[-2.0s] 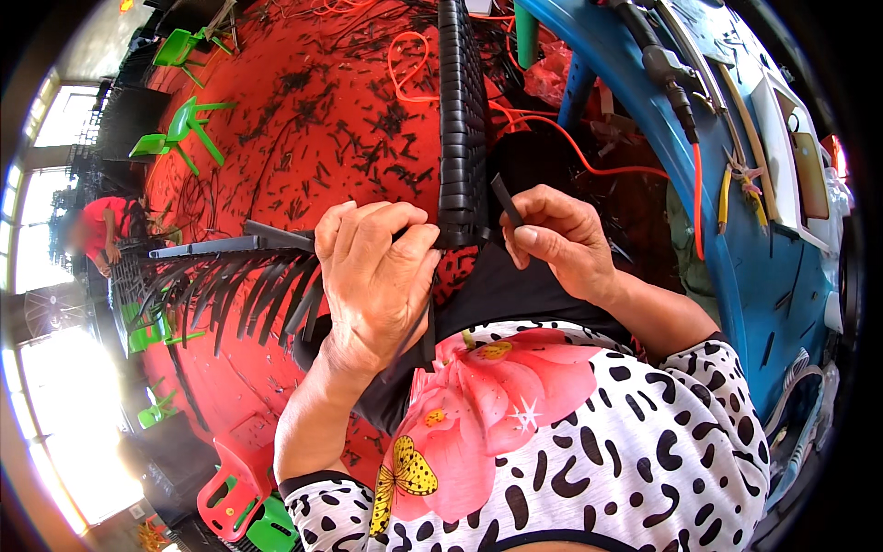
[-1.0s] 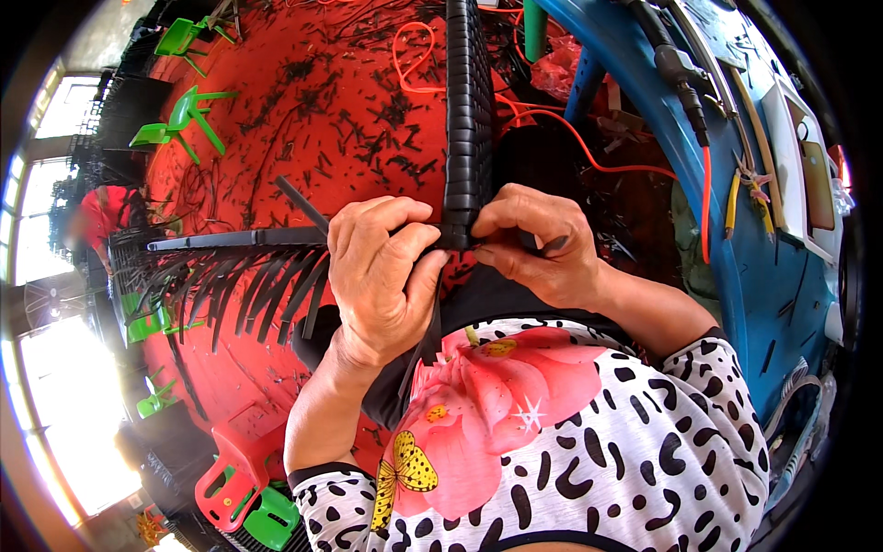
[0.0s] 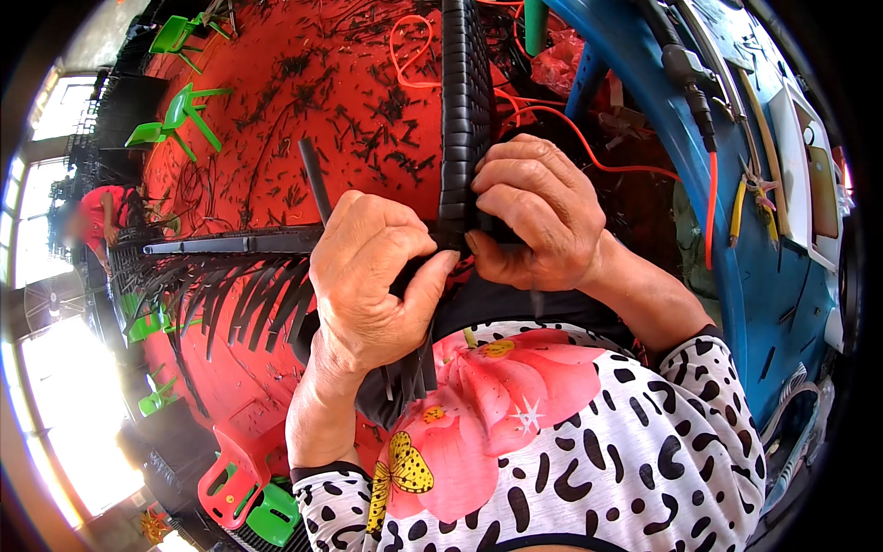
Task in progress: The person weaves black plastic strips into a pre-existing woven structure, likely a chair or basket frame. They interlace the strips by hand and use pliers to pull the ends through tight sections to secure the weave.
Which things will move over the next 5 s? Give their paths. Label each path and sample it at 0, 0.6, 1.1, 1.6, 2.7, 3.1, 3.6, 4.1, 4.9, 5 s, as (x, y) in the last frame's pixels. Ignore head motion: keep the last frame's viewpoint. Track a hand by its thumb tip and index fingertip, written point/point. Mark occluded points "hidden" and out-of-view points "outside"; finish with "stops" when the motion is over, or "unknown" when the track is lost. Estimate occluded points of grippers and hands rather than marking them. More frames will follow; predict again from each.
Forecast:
black woven chair frame: (458, 179) (460, 175) (464, 183) (466, 186) (438, 241) (405, 252) (418, 246) (421, 246) (414, 236) (413, 236)
left hand: (436, 253)/(428, 251) (426, 246)/(423, 240) (428, 250)/(425, 240) (430, 251)/(418, 232) (424, 253)/(404, 219) (418, 257)/(367, 196) (409, 248)/(380, 257) (388, 225)/(365, 249) (394, 225)/(365, 234) (389, 226)/(364, 230)
right hand: (470, 224)/(490, 197) (468, 228)/(485, 190) (502, 259)/(509, 218) (502, 255)/(507, 237) (478, 236)/(482, 229) (447, 251)/(456, 227) (444, 260)/(444, 227) (428, 232)/(429, 201) (448, 261)/(431, 235) (448, 261)/(431, 233)

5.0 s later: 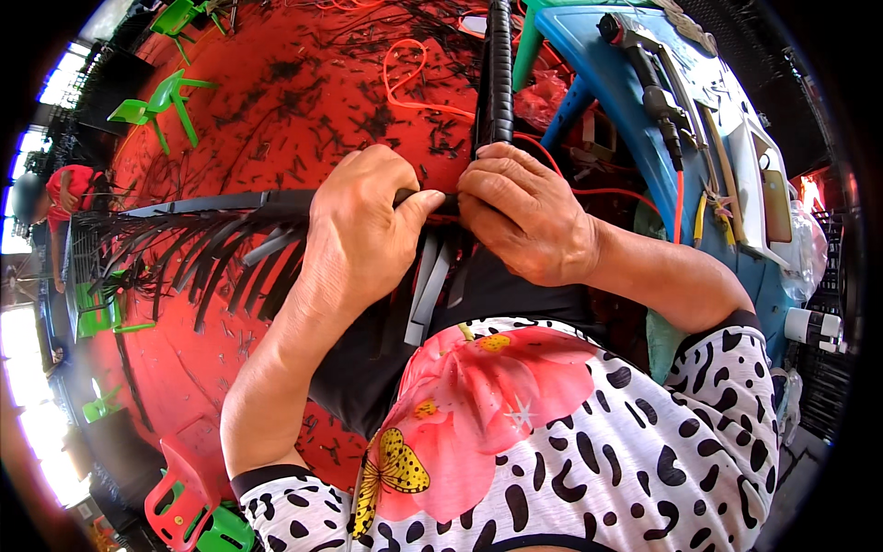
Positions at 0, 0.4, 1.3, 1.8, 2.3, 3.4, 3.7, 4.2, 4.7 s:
black woven chair frame: (450, 207) (441, 203) (433, 203) (415, 183) (411, 168) (387, 189) (383, 163) (373, 93) (385, 74)
left hand: (426, 197)/(405, 195) (401, 208)/(410, 183) (387, 196)/(388, 188) (401, 247)/(412, 218) (414, 248)/(422, 238) (417, 259)/(413, 252) (410, 225)/(401, 218) (389, 134)/(381, 131) (385, 92)/(371, 93)
right hand: (477, 234)/(469, 204) (477, 233)/(471, 207) (479, 230)/(474, 207) (515, 244)/(515, 251) (497, 263)/(503, 249) (475, 297)/(472, 283) (474, 240)/(467, 233) (437, 111)/(445, 110) (413, 77)/(420, 81)

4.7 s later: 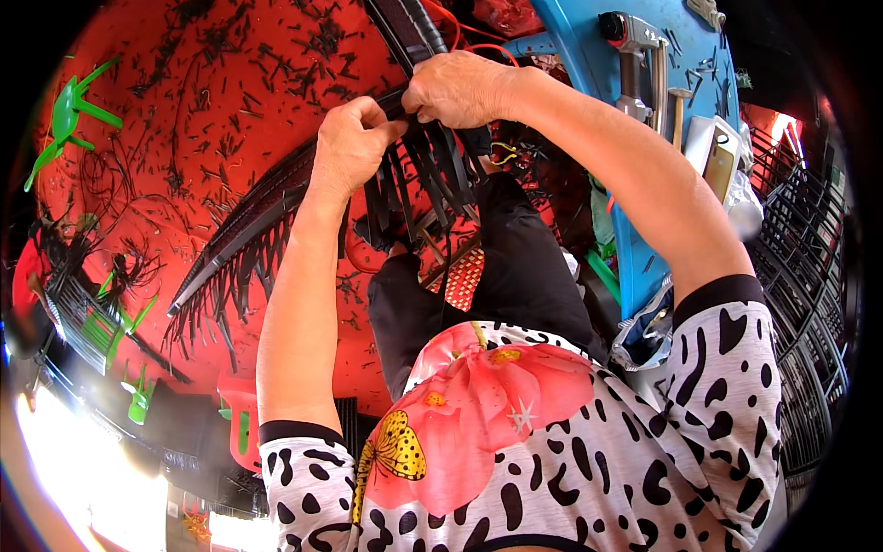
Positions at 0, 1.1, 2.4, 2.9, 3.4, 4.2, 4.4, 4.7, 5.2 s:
black woven chair frame: (390, 108) (393, 109) (371, 71) (373, 68) (385, 62) (382, 71) (387, 70) (384, 94) (381, 100)
left hand: (396, 129)/(383, 133) (372, 126)/(354, 138) (332, 138)/(317, 149) (338, 133)/(332, 140) (347, 123)/(332, 132) (356, 124)/(342, 132) (361, 121)/(346, 131) (374, 119)/(355, 131) (379, 118)/(358, 129)
right hand: (424, 117)/(427, 114) (575, 159)/(578, 147) (356, 116)/(377, 144) (352, 118)/(376, 144) (359, 114)/(374, 137) (452, 156)/(472, 132) (407, 117)/(431, 82) (413, 110)/(421, 69) (418, 115)/(414, 76)

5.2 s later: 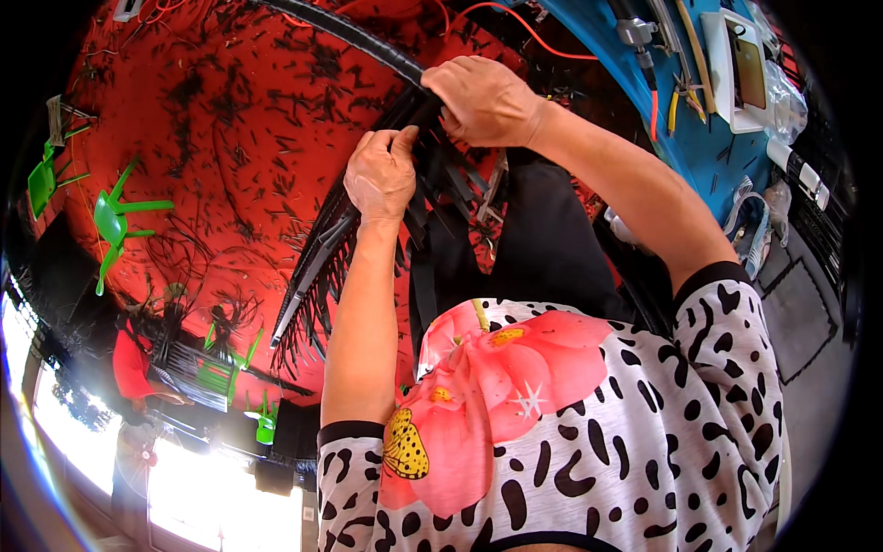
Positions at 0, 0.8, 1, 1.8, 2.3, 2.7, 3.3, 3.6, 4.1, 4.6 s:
black woven chair frame: (407, 108) (405, 87) (393, 78) (421, 100) (467, 182) (485, 214) (486, 233) stops
left hand: (413, 126)/(398, 139) (402, 131)/(391, 143) (393, 144)/(386, 151) (412, 161)/(398, 179) (448, 246)/(430, 255) (456, 242)/(435, 253) (464, 246)/(442, 248) stops
right hand: (447, 110)/(427, 77) (501, 181)/(504, 162) (493, 160)/(493, 143) (442, 126)/(441, 87) (483, 211)/(478, 177) (506, 197)/(500, 191) (509, 243)/(479, 223) (512, 246)/(490, 220) (503, 237)/(491, 222) (498, 238)/(496, 231)

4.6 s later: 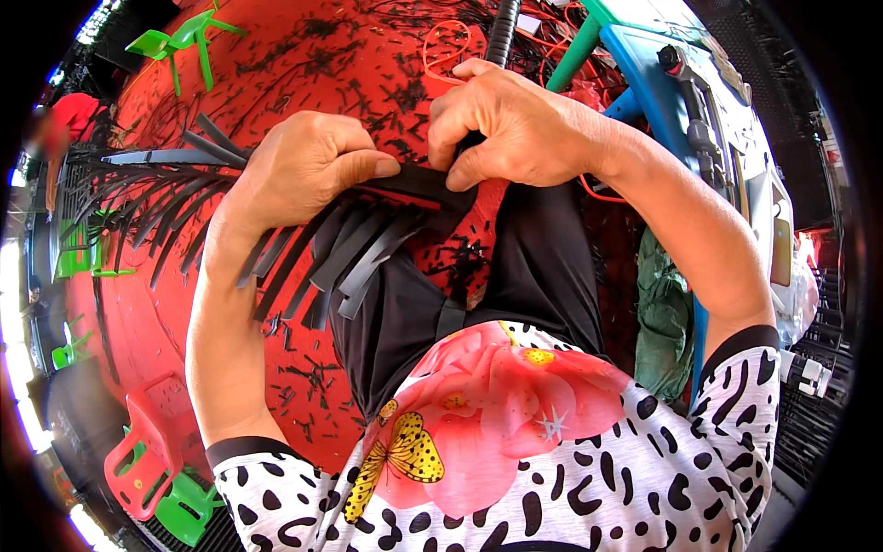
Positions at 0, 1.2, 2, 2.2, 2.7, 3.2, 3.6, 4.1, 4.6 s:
black woven chair frame: (428, 179) (416, 185) (416, 205) (429, 205) (434, 198) (413, 190) (417, 188) (421, 190) (425, 190)
left hand: (387, 165)/(367, 168) (350, 169)/(323, 163) (347, 152)/(366, 126) (353, 167)/(378, 128) (364, 160)/(370, 131) (357, 159)/(345, 154) (348, 150)/(343, 168) (345, 151)/(321, 150) (372, 184)/(379, 159)
right hand: (455, 187)/(458, 178) (437, 180)/(426, 167) (409, 194)/(418, 177) (410, 185)/(412, 169) (407, 178)/(407, 169) (417, 179)/(408, 162) (406, 183)/(393, 163) (403, 178)/(406, 160) (403, 182)/(404, 163)

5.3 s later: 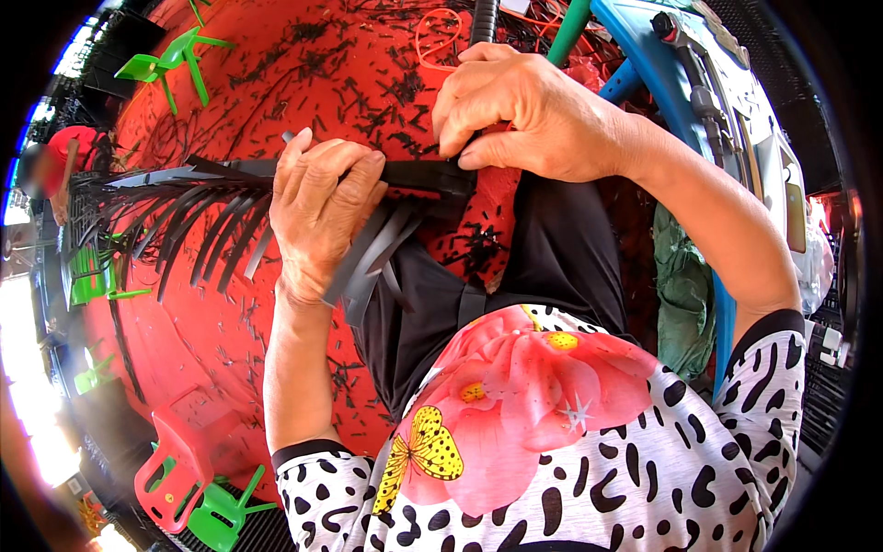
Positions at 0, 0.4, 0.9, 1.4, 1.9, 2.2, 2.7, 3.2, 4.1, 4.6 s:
black woven chair frame: (428, 177) (433, 188) (431, 189) (420, 192) (420, 188) (418, 186) (413, 189) (416, 192) (441, 190) (449, 182)
left hand: (380, 181)/(382, 155) (379, 194)/(402, 158) (381, 201)/(406, 163) (387, 198)/(399, 173) (394, 192)/(401, 171) (394, 188)/(399, 170) (401, 193)/(402, 174) (395, 194)/(398, 181) (398, 184)/(396, 176) (395, 180)/(394, 169)
right hand: (471, 166)/(464, 156) (465, 180)/(460, 174) (459, 177)/(451, 174) (439, 209)/(449, 181) (440, 197)/(443, 178) (432, 198)/(441, 177) (428, 196)/(443, 196) (423, 203)/(439, 195) (481, 230)/(467, 175) (481, 248)/(474, 188)

